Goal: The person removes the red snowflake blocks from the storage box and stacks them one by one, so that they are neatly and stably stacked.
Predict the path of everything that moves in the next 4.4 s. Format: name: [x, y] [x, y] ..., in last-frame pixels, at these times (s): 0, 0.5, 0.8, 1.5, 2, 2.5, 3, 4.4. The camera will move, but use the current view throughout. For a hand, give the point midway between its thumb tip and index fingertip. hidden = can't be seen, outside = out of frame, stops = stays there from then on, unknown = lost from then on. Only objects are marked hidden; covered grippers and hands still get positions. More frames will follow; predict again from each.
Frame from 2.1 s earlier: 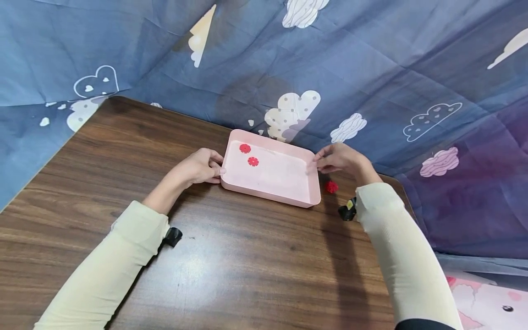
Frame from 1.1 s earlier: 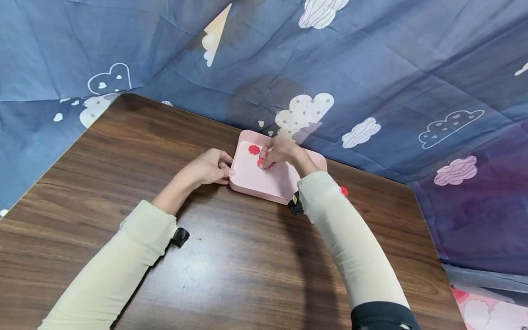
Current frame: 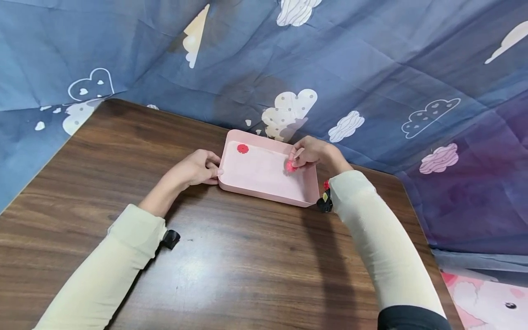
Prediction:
red snowflake block: [290, 166] [316, 168] [326, 175] [331, 184] stops
right hand: [300, 165] [324, 168] [335, 174] [343, 182] [344, 181] [320, 167] [296, 151] [262, 150]

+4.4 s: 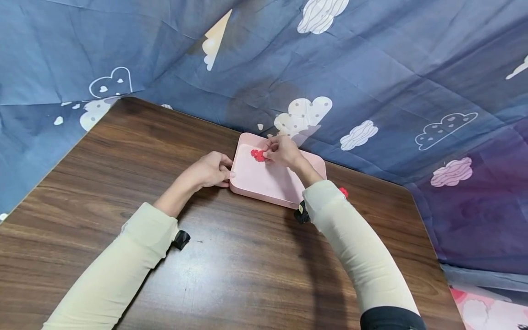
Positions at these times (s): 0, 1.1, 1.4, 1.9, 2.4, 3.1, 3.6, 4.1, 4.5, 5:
red snowflake block: [261, 157] [294, 157] [305, 159] [329, 167] [346, 184] [343, 191] stops
right hand: [273, 153] [305, 155] [314, 156] [338, 165] [359, 183] [357, 189] [347, 176] [276, 156] [263, 161] [271, 157]

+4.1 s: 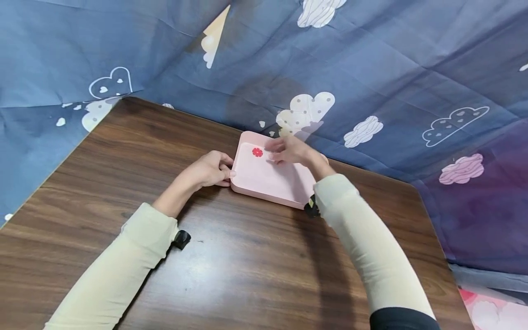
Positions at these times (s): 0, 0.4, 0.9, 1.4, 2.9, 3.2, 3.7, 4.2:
red snowflake block: [257, 152] [252, 160] [260, 155] [274, 154] [348, 179] [351, 185] [347, 189] [346, 189]
right hand: [277, 154] [264, 159] [272, 155] [286, 154] [358, 178] [361, 185] [361, 188] [356, 182]

